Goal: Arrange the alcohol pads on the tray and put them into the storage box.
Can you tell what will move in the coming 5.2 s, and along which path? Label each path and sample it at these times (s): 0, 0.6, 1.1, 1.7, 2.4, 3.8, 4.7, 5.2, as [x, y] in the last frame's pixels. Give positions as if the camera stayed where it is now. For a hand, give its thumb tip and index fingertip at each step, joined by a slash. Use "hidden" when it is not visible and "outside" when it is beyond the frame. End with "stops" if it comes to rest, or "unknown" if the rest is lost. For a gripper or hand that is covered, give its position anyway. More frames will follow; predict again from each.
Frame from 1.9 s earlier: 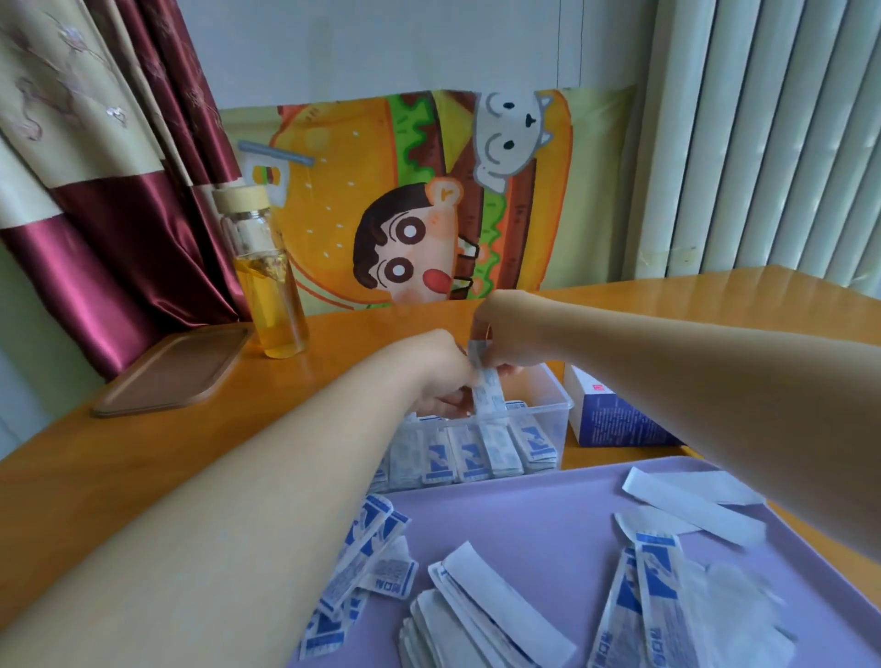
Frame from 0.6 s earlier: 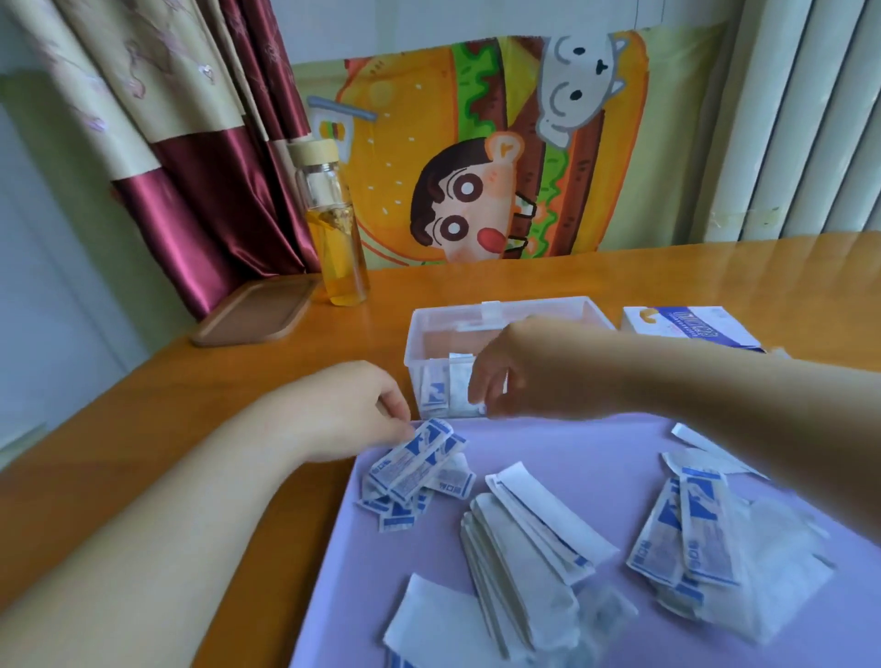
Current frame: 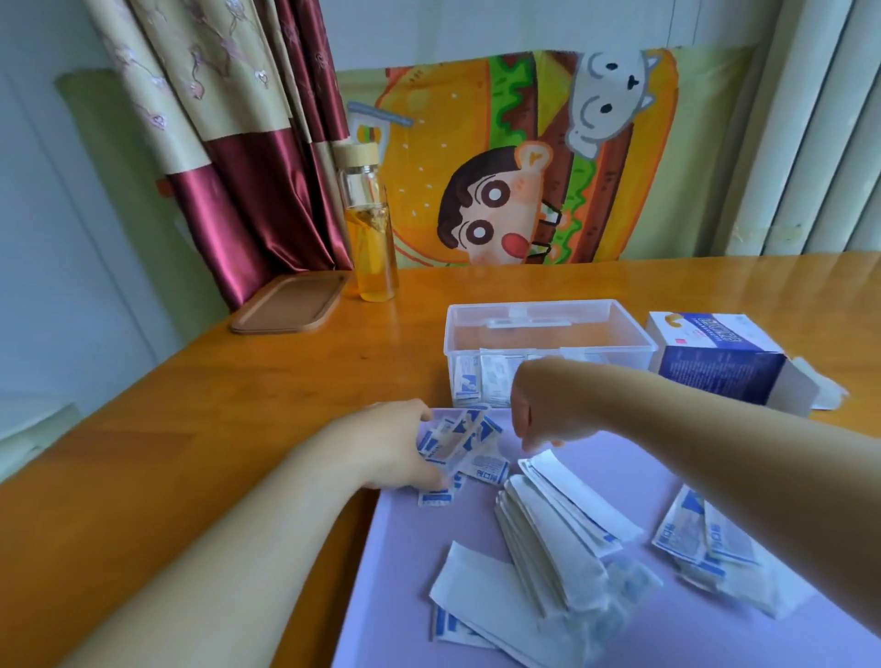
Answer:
bunch of blue-and-white pads: [457, 448] [441, 424] [440, 408] [457, 415] [459, 417] [459, 417] [458, 417] [457, 431]
pale patterned pad strip: hidden [473, 443] [477, 421] [590, 298] [578, 370] [580, 379] [584, 379] [571, 373]
left hand: [455, 484]/[433, 415] [451, 447]/[441, 416] [448, 427]/[445, 419] [455, 437]/[468, 400] [454, 436]/[470, 403] [454, 436]/[468, 402] [454, 435]/[467, 400] [455, 446]/[467, 423]
right hand: [523, 441]/[519, 425] [484, 449]/[500, 447] [496, 418]/[501, 416] [605, 260]/[577, 262] [583, 324]/[573, 318] [558, 362]/[560, 342] [555, 370]/[555, 344] [519, 300]/[520, 311]

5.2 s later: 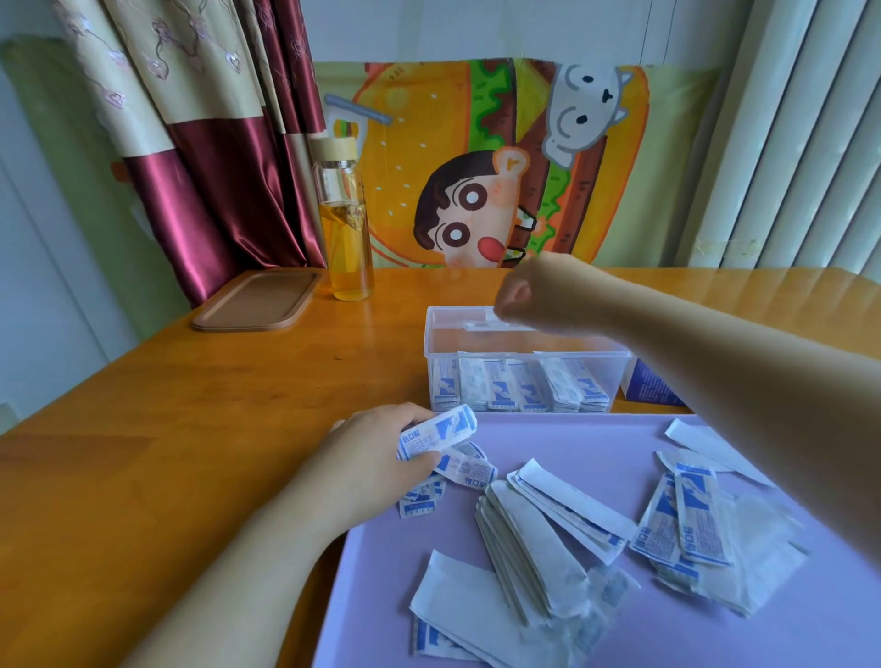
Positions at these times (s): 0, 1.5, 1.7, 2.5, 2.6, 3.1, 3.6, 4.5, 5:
bunch of blue-and-white pads: [436, 435] [435, 468] [434, 464] [455, 431] [455, 433] [450, 432] [454, 431] [460, 441] [460, 442]
left hand: [435, 450]/[447, 427] [443, 498]/[414, 471] [442, 487]/[423, 467] [452, 445]/[453, 406] [447, 441]/[452, 412] [439, 442]/[449, 393] [443, 445]/[454, 403] [441, 442]/[457, 401] [436, 432]/[455, 421]

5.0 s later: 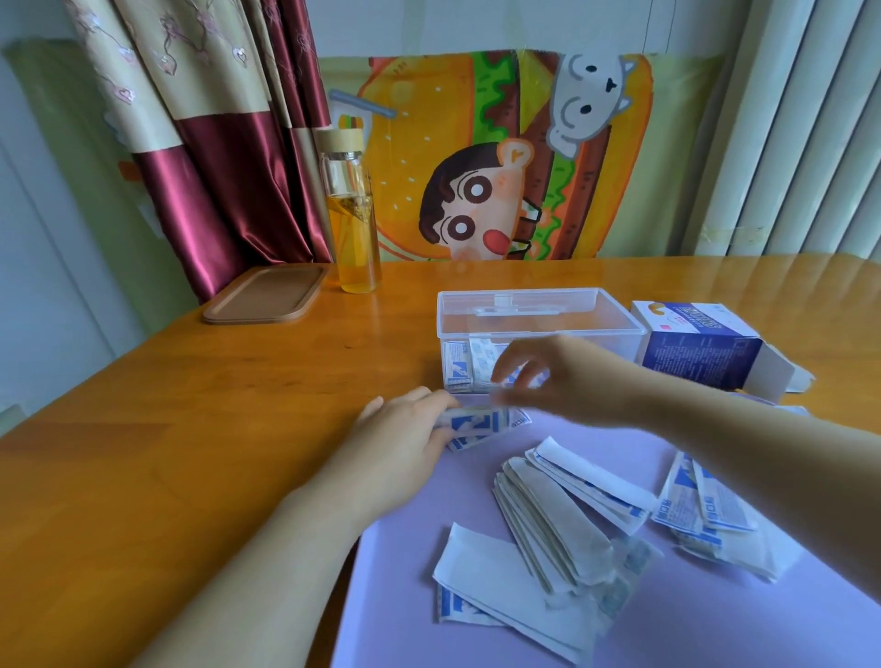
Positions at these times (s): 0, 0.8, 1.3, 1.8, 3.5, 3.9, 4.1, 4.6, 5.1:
bunch of blue-and-white pads: [475, 421] [447, 391] [476, 420] [486, 416] [539, 313] [536, 329] [533, 329] [540, 361] [540, 361]
left hand: [451, 412]/[469, 401] [428, 389]/[440, 377] [465, 416]/[473, 395] [449, 408]/[476, 384] [527, 312]/[535, 311] unknown
right hand: [490, 395]/[490, 389] [510, 437]/[501, 418] [492, 428]/[507, 395] [506, 422]/[499, 412] [544, 301]/[536, 306] [530, 333]/[529, 332] [529, 334]/[530, 328] [544, 282]/[541, 283] [606, 529]/[574, 491]

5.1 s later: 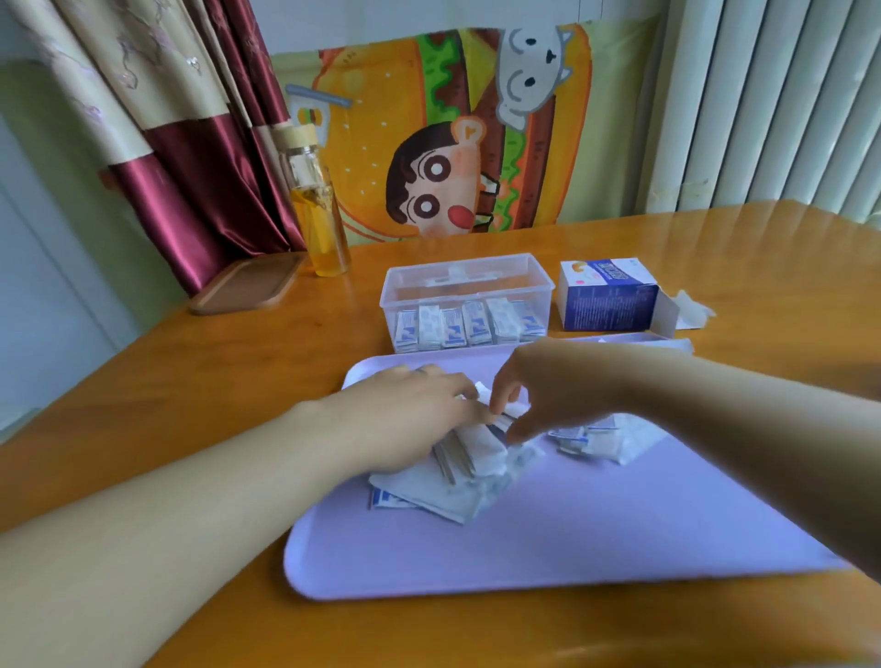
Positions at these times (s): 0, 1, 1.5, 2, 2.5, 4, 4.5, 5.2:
thick stack of white-backed pads: [469, 443] [443, 349] [437, 372] [395, 357] [408, 361] [396, 363] [406, 375] [360, 361]
pale patterned pad strip: hidden hidden hidden [400, 341] [419, 350] [411, 352] [410, 352] [432, 394]
left hand: [431, 417]/[508, 404] [453, 344]/[470, 339] [435, 357]/[448, 351] [410, 349]/[416, 338] [413, 347]/[423, 342] [410, 351]/[411, 340] [414, 345]/[430, 344] [363, 329]/[369, 322]
right hand: [497, 437]/[482, 415] [450, 334]/[465, 346] [446, 355]/[454, 362] [402, 335]/[419, 348] [423, 342]/[442, 333] [417, 347]/[417, 341] [415, 346]/[419, 343] [422, 365]/[390, 354]

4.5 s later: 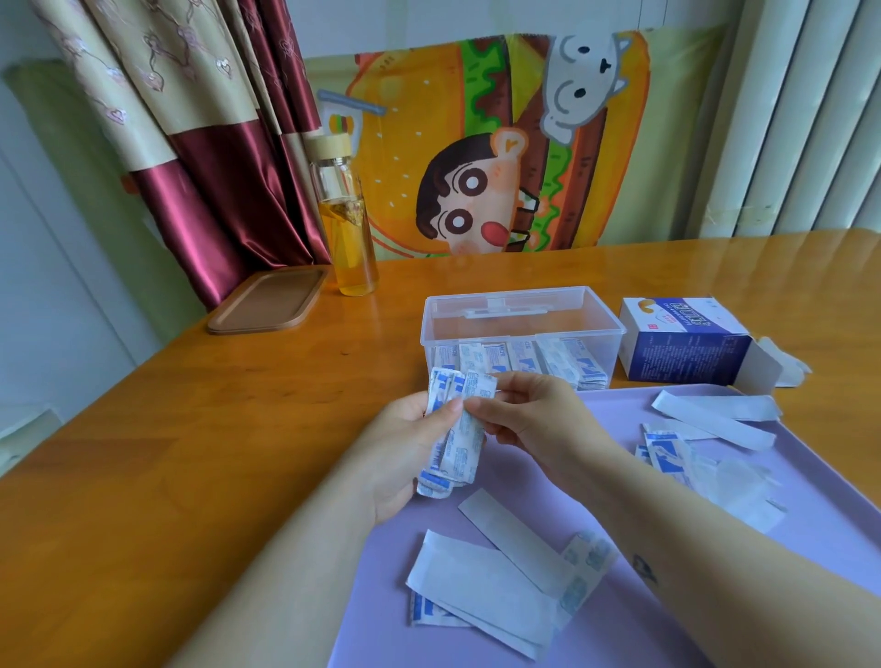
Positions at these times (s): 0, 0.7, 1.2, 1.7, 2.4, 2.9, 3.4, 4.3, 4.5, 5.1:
thick stack of white-backed pads: [447, 430] [394, 409] [370, 402] [383, 399] [379, 388] [340, 378] [400, 384] [478, 434] [483, 434] [466, 262]
pale patterned pad strip: [471, 427] [511, 471] stops
blue-and-white pad: hidden [450, 447] [466, 463] [406, 369] hidden hidden hidden hidden hidden hidden
white-backed patterned pad strip: hidden hidden hidden hidden [411, 412] [446, 410] [474, 455] stops
left hand: [463, 401]/[483, 401] [402, 378]/[409, 367] [376, 375]/[384, 361] [368, 342]/[408, 348] [376, 351]/[397, 339] [331, 349]/[343, 332] [422, 360]/[444, 335] [443, 420]/[467, 391] [452, 420]/[477, 388] [464, 277]/[472, 270]
right hand: [465, 402]/[470, 400] [470, 423]/[431, 406] [460, 433]/[442, 430] [406, 361]/[401, 361] [399, 416]/[406, 440] [468, 442]/[481, 463] [452, 390]/[454, 365] [498, 433]/[484, 423] [491, 438]/[476, 421] [465, 273]/[459, 269]

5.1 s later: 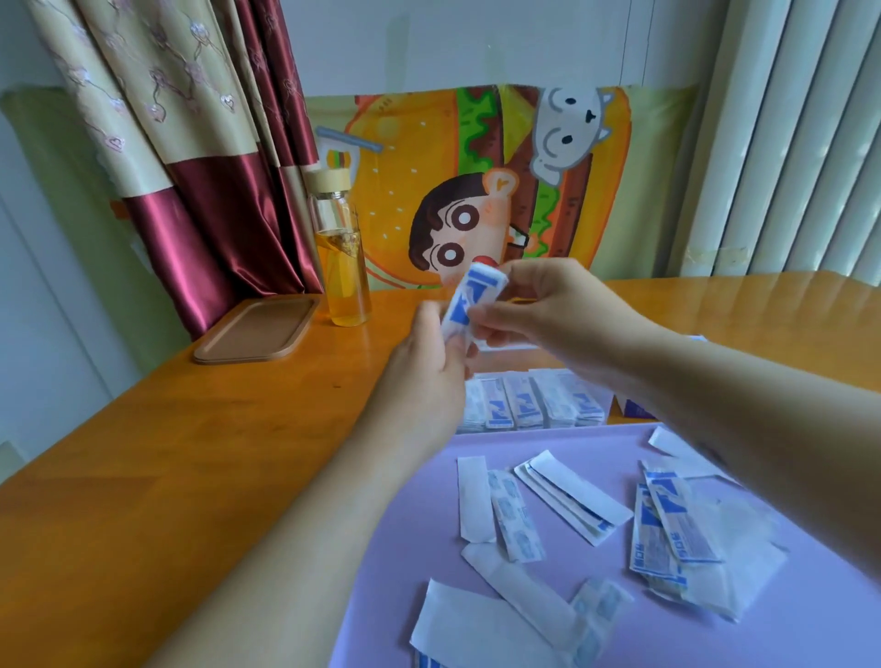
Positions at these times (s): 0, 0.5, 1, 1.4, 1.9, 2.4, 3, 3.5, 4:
thick stack of white-backed pads: [471, 300] [563, 321] [571, 360] [565, 363] [557, 371] hidden hidden hidden hidden
pale patterned pad strip: [515, 515] [515, 515] [515, 515] [515, 515] [515, 515] [515, 515] [479, 479] [455, 482] [452, 474]
white-backed patterned pad strip: [475, 499] [475, 499] [475, 499] [475, 499] [475, 499] [475, 499] [462, 511] [428, 485] [439, 482]
white-backed patterned pad strip: [581, 488] [581, 488] [581, 488] [581, 488] [581, 488] [581, 488] [574, 456] [512, 471] [482, 454]
left hand: [470, 315]/[477, 308] [554, 328]/[564, 329] [563, 378]/[567, 381] [547, 388]/[559, 393] [536, 367]/[553, 381] [474, 412]/[493, 417] [491, 497]/[467, 462] [442, 493]/[435, 433] [456, 504]/[444, 429]
right hand: [470, 311]/[464, 306] [558, 303]/[547, 273] [565, 358]/[555, 331] [566, 349]/[555, 331] [561, 362]/[553, 358] [563, 464]/[576, 438] [579, 471]/[575, 455] [514, 452]/[485, 455] [520, 438]/[488, 422]

